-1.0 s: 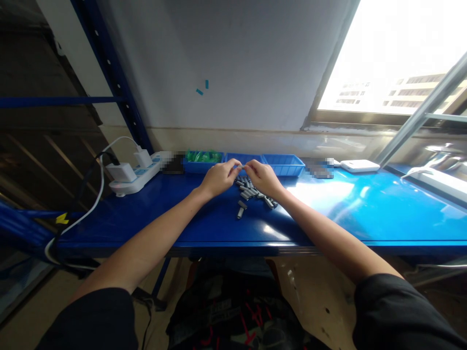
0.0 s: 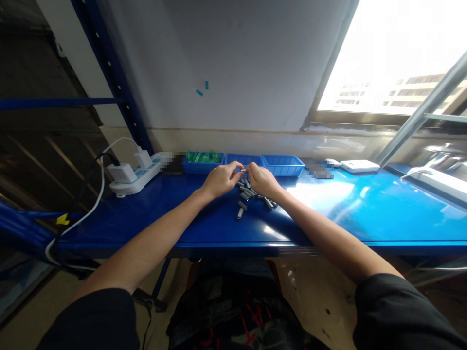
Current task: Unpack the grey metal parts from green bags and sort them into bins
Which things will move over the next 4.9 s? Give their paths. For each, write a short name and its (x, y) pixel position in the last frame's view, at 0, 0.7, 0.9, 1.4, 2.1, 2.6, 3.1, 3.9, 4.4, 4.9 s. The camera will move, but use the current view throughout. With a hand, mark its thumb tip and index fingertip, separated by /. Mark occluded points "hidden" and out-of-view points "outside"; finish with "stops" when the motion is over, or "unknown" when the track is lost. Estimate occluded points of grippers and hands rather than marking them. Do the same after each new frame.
left hand: (244, 173)/(243, 170) (239, 169)/(241, 172) (240, 169)/(241, 175) (238, 168)/(238, 176) (242, 173)/(243, 168) (238, 171)/(241, 169) (232, 185)/(229, 181) (239, 176)/(241, 173) (239, 171)/(236, 179) (241, 172)/(241, 172)
right hand: (248, 170)/(246, 173) (243, 171)/(245, 178) (244, 170)/(247, 179) (241, 173)/(243, 178) (246, 167)/(249, 180) (247, 166)/(248, 164) (251, 167)/(253, 163) (242, 173)/(244, 179) (243, 175)/(242, 171) (243, 171)/(244, 174)

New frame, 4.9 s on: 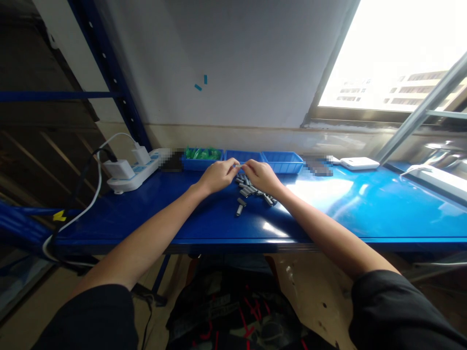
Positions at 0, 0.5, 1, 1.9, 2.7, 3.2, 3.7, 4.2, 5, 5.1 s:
small grey metal part: (239, 166) (239, 166) (239, 165) (239, 164) (239, 165) (240, 164) (261, 157) hidden hidden hidden
left hand: (240, 168)/(240, 169) (240, 168)/(240, 169) (240, 166)/(239, 170) (239, 165)/(236, 174) (239, 165)/(238, 171) (240, 166)/(241, 166) (236, 183)/(239, 179) (236, 170)/(235, 175) (241, 171)/(241, 168) (240, 170)/(240, 169)
right hand: (242, 167)/(243, 171) (243, 167)/(242, 170) (242, 170)/(241, 165) (242, 170)/(240, 167) (243, 169)/(241, 166) (243, 168)/(242, 166) (259, 159)/(259, 159) (245, 170)/(244, 165) (243, 166)/(247, 176) (242, 169)/(244, 171)

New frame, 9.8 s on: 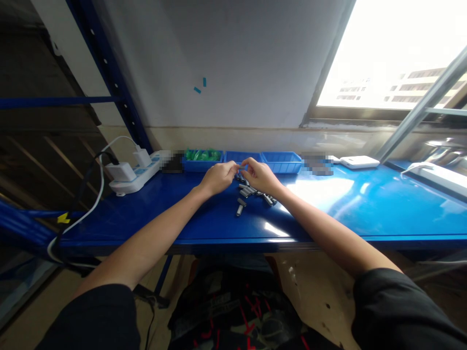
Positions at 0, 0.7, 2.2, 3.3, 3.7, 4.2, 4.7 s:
small grey metal part: (239, 167) (240, 168) (240, 170) (239, 168) (238, 167) (239, 167) (260, 160)
left hand: (239, 166)/(237, 174) (240, 167)/(239, 171) (240, 169)/(240, 172) (238, 168)/(237, 173) (240, 168)/(239, 166) (239, 166)/(241, 168) (236, 182)/(236, 178)
right hand: (242, 172)/(240, 167) (243, 167)/(243, 171) (243, 169)/(245, 177) (242, 169)/(242, 173) (242, 170)/(242, 171) (241, 170)/(241, 166) (260, 161)/(263, 161)

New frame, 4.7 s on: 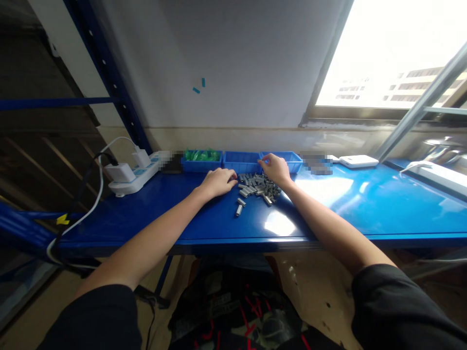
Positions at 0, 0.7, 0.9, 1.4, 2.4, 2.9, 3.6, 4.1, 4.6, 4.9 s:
small grey metal part: hidden (232, 179) (235, 177) (238, 173) (237, 174) (237, 167) stops
left hand: (236, 182)/(236, 178) (232, 180)/(229, 180) (232, 177)/(231, 178) (237, 174)/(237, 176) (236, 173)/(236, 176) (237, 172)/(239, 168) (238, 170)/(240, 168) stops
right hand: (260, 161)/(262, 161) (253, 164)/(255, 163) (249, 167)/(249, 166) (239, 177)/(239, 174) (238, 180)/(239, 175) (240, 170)/(240, 175) stops

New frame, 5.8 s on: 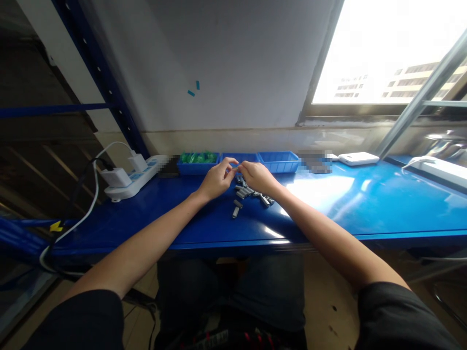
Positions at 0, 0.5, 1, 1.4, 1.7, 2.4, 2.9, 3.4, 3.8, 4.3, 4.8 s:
left hand: (237, 170)/(237, 164) (235, 167)/(235, 174) (236, 171)/(236, 165) (235, 168)/(236, 168) (235, 168)/(233, 177) (235, 170)/(237, 166) (235, 170)/(234, 168) (236, 171)/(234, 170) (237, 172)/(235, 172) stops
right hand: (239, 166)/(241, 174) (238, 173)/(236, 166) (239, 166)/(238, 171) (238, 173)/(237, 166) (238, 172)/(236, 169) (237, 169)/(238, 172) stops

